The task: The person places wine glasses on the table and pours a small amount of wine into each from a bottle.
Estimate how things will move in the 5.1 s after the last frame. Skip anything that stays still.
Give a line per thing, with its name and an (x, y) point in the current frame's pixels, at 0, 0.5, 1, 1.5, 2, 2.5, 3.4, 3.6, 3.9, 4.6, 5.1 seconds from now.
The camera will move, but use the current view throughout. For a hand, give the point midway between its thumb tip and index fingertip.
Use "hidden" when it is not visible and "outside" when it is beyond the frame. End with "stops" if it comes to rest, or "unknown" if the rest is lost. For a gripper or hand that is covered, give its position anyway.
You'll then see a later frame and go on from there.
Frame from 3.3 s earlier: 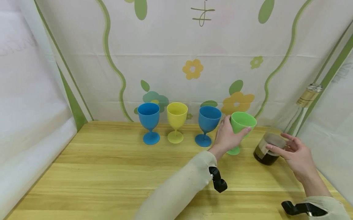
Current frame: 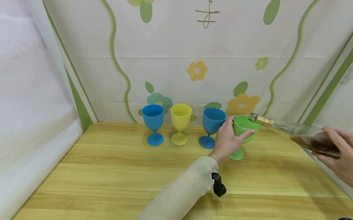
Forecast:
clear glass wine bottle: (306, 136) (308, 135) (307, 134) (308, 133) (308, 133) (308, 134) (298, 139) (296, 140) (293, 139) (288, 140) (286, 139)
right hand: (325, 140) (327, 137) (328, 136) (331, 134) (330, 134) (329, 136) (310, 144) (309, 146) (304, 148) (297, 151) (295, 149)

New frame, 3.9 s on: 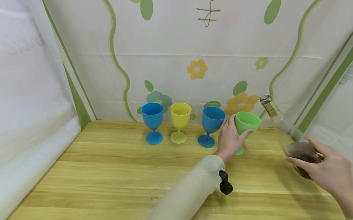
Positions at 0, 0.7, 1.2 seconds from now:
right hand: (302, 147) (295, 150) (293, 149)

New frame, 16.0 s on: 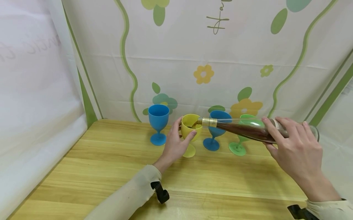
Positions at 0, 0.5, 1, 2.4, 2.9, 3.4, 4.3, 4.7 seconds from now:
yellow plastic goblet: (191, 132) (191, 132) (191, 132) (191, 126) (190, 123) stops
clear glass wine bottle: (253, 130) (251, 132) (245, 137) (237, 137) (235, 136) (232, 134) (218, 129) (213, 128)
left hand: (190, 124) (190, 124) (190, 124) (189, 117) (187, 115) (181, 119) (155, 117) (155, 114)
right hand: (268, 132) (265, 133) (259, 141) (249, 148) (247, 148) (243, 146) (230, 142) (225, 140)

